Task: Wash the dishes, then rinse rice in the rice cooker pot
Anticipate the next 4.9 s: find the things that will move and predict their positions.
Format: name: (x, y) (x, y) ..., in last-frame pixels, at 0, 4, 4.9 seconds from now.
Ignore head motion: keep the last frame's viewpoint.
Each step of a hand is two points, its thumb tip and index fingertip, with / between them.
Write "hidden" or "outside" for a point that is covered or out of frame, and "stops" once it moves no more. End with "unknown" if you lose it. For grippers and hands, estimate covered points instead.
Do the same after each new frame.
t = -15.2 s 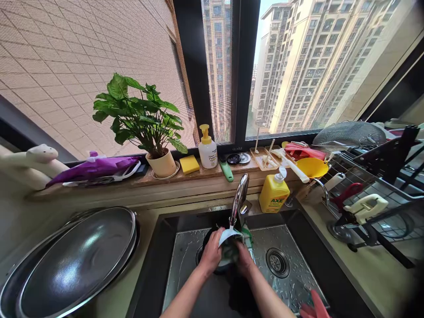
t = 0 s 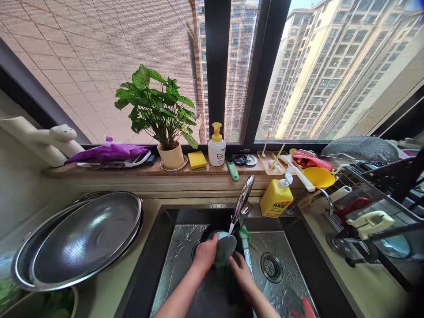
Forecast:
small pale blue bowl: (225, 246) (217, 247) (221, 244)
green and white dishcloth: (223, 260) (221, 286) (233, 255)
left hand: (213, 246)/(217, 237) (216, 243)/(216, 248) (228, 252)/(227, 251)
right hand: (229, 259)/(230, 254) (225, 283)/(222, 285) (221, 227)/(218, 233)

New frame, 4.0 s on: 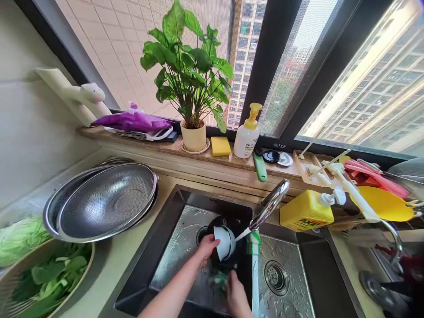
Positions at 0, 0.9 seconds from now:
green and white dishcloth: (221, 280) (240, 258)
left hand: (224, 239)/(223, 243) (237, 256)/(236, 254)
right hand: (226, 279)/(222, 279) (233, 224)/(228, 229)

